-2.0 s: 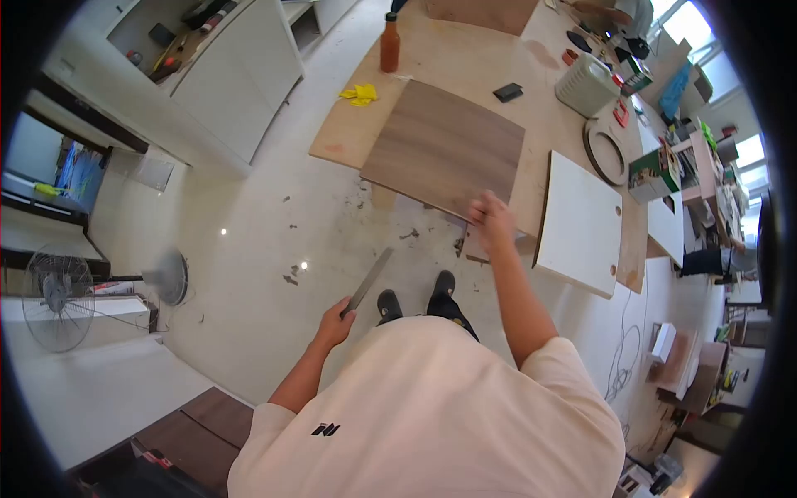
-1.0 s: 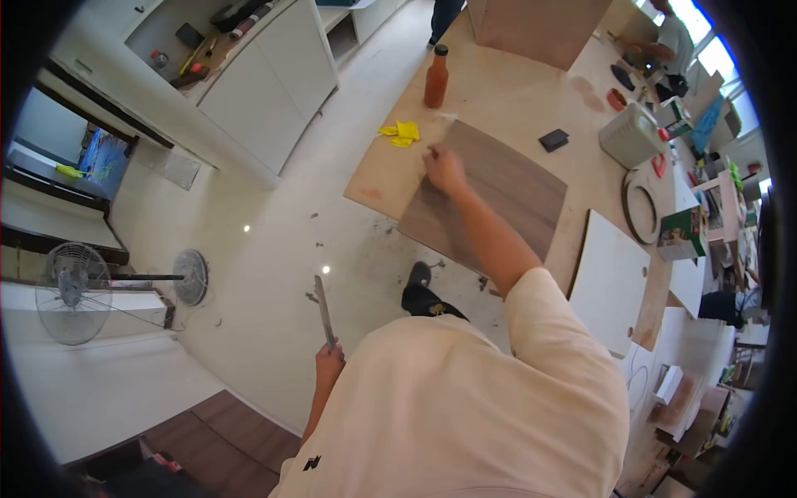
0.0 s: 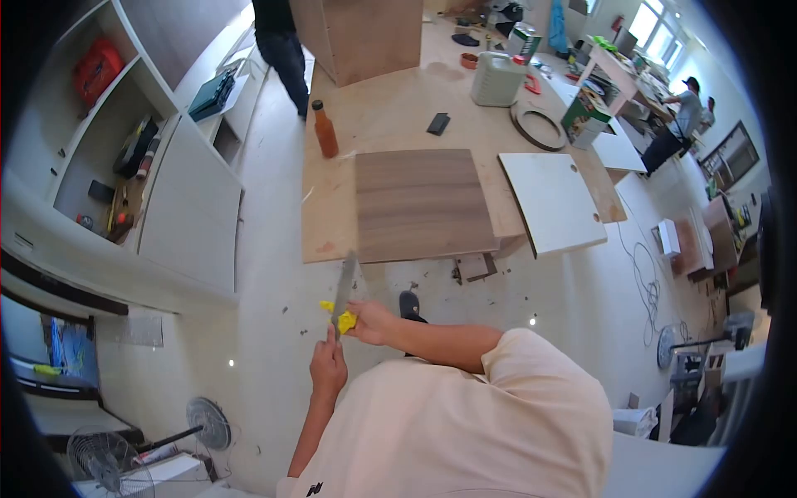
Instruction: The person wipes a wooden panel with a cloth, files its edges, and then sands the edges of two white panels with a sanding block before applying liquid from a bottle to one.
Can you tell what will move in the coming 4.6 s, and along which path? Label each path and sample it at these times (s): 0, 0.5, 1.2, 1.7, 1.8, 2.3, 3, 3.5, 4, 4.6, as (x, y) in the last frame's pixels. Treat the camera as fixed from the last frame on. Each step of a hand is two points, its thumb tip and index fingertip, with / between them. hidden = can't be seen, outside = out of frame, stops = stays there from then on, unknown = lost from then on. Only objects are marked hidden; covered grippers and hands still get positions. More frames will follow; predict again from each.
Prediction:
metal file with black and yellow handle: (340, 305) (405, 346) (522, 356) (546, 338) (548, 340) (533, 309) (504, 329) (483, 341) (523, 311) (524, 320)
yellow cloth: (342, 319) (403, 324) (563, 306) (555, 308) (555, 308) (515, 310) (485, 335) (548, 305) (543, 295) (588, 275)
left hand: (339, 345)/(330, 326) (402, 373)/(402, 362) (509, 375)/(506, 377) (535, 355)/(529, 358) (535, 358)/(530, 362) (516, 331)/(506, 332) (484, 343)/(475, 341) (464, 353)/(450, 355) (509, 327)/(506, 335) (509, 340)/(505, 348)
right hand: (347, 303)/(335, 301) (423, 337)/(408, 325) (568, 307)/(565, 300) (574, 309)/(566, 300) (570, 307)/(563, 299) (527, 310)/(520, 302) (491, 345)/(487, 340) (557, 311)/(555, 307) (535, 309)/(536, 304) (575, 281)/(574, 277)

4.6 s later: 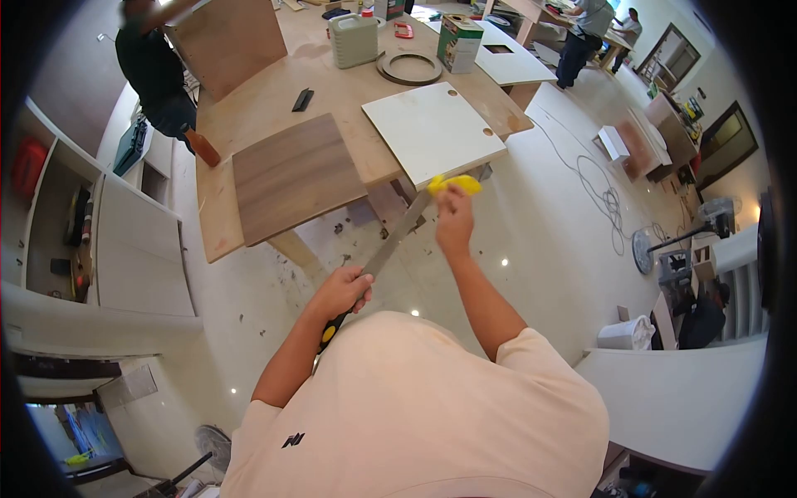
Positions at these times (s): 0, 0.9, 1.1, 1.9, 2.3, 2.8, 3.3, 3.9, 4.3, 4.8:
metal file with black and yellow handle: (384, 253) (396, 249) (395, 251) (373, 240) (363, 249) (353, 282) (364, 262) (395, 258) (417, 246) (419, 240)
yellow cloth: (453, 186) (415, 213) (419, 215) (380, 244) (380, 239) (449, 207) (355, 251) (497, 179) (407, 232) (417, 219)
left hand: (372, 278)/(371, 287) (386, 267)/(383, 279) (386, 270)/(383, 281) (359, 268)/(363, 278) (350, 280)/(352, 291) (327, 313)/(324, 322) (350, 283)/(348, 300) (379, 280)/(377, 293) (412, 266)/(408, 272) (409, 266)/(403, 272)
right hand: (438, 197)/(437, 193) (423, 207)/(413, 204) (432, 201)/(421, 199) (386, 235)/(382, 231) (378, 233)/(376, 231) (458, 203)/(446, 202) (383, 235)/(361, 232) (496, 174)/(487, 166) (416, 243)/(417, 238) (424, 228)/(424, 221)

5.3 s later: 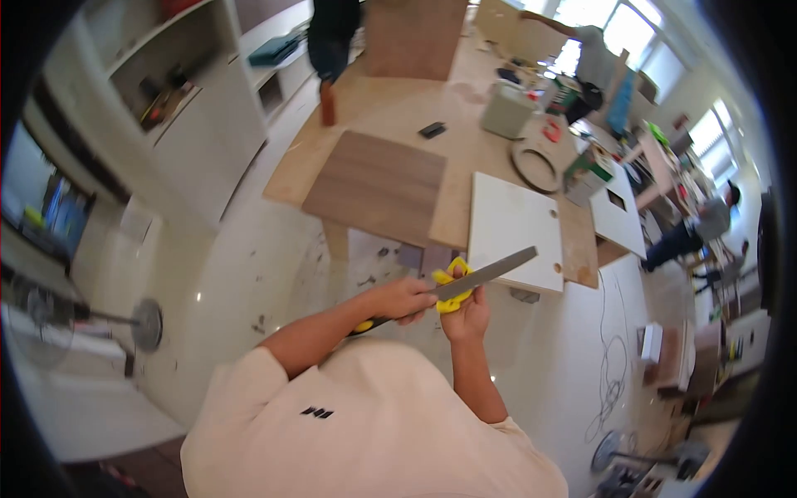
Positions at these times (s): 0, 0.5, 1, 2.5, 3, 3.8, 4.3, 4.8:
metal file with black and yellow handle: (453, 288) (355, 276) (231, 226) (284, 252) (307, 254) (392, 222) (395, 222) (388, 226)
yellow cloth: (452, 286) (487, 235) (302, 161) stops
left hand: (436, 300)/(423, 312) (330, 289)/(320, 300) (225, 251)/(224, 259) (294, 270)/(290, 266) (314, 273)/(307, 273) (381, 254)/(381, 233) (386, 255)/(385, 234) (378, 258)/(377, 236)
right hand: (486, 280)/(469, 271) (507, 222)/(489, 217) (297, 153)/(309, 145) (375, 249)/(370, 226) (359, 242)/(354, 224) (412, 193)/(416, 183) (417, 177)/(415, 176) (416, 176)/(413, 175)

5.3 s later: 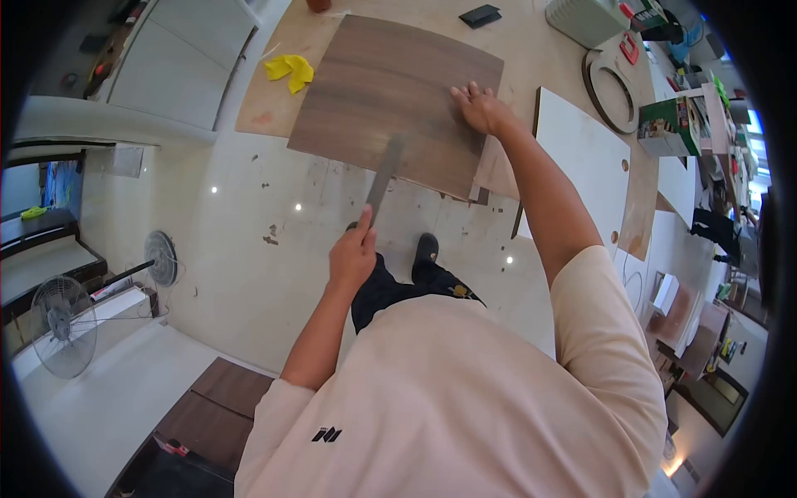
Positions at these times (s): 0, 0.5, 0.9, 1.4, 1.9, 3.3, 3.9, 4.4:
metal file with black and yellow handle: (375, 199) (384, 183) (387, 211) (401, 217) (415, 193) (434, 180) (433, 212) (421, 214)
left hand: (376, 230)/(373, 203) (382, 222)/(379, 195) (380, 250)/(378, 221) (399, 256)/(395, 230) (414, 232)/(410, 206) (425, 222)/(423, 195) (427, 248)/(425, 221) (417, 252)/(413, 226)

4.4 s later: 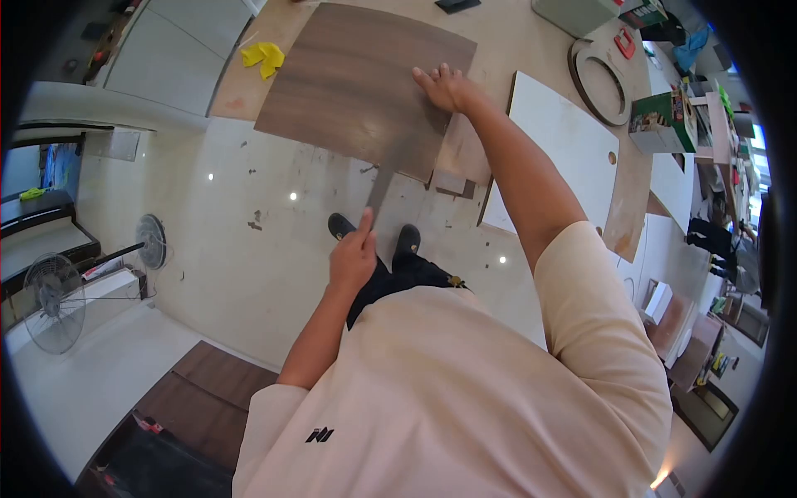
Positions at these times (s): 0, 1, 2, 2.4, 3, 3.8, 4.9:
metal file with black and yellow handle: (377, 195) (386, 160) (437, 162) (419, 178) (429, 163) (431, 167) (420, 173)
left hand: (373, 235)/(369, 207) (380, 201)/(378, 174) (421, 207)/(422, 177) (407, 223)/(409, 194) (418, 203)/(419, 171) (418, 211)/(420, 181) (407, 217)/(408, 187)

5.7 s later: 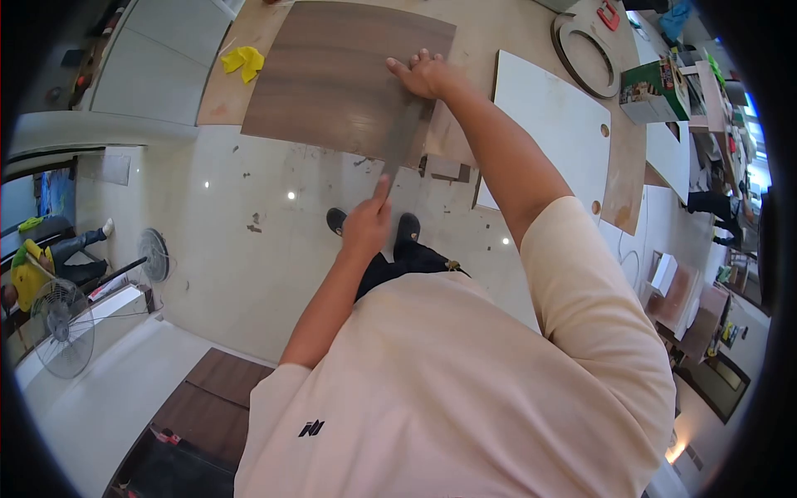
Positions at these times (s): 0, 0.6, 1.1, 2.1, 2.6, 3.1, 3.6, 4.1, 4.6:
metal file with black and yellow handle: (392, 163) (404, 153) (390, 172) (283, 225) (314, 204) (314, 188) (352, 190) (374, 183) (408, 172)
left hand: (387, 205)/(384, 177) (394, 194)/(392, 166) (386, 213)/(383, 185) (302, 260)/(283, 242) (324, 243)/(311, 221) (324, 224)/(309, 203) (350, 229)/(343, 203) (370, 223)/(366, 196) (398, 216)/(397, 187)
right hand: (388, 64)/(412, 55) (392, 63)/(412, 53) (392, 69)/(411, 58) (345, 164)/(343, 148) (423, 176)/(423, 172) (365, 164)/(360, 158) (414, 107)/(421, 85) (408, 96)/(415, 83) (406, 92)/(410, 81)

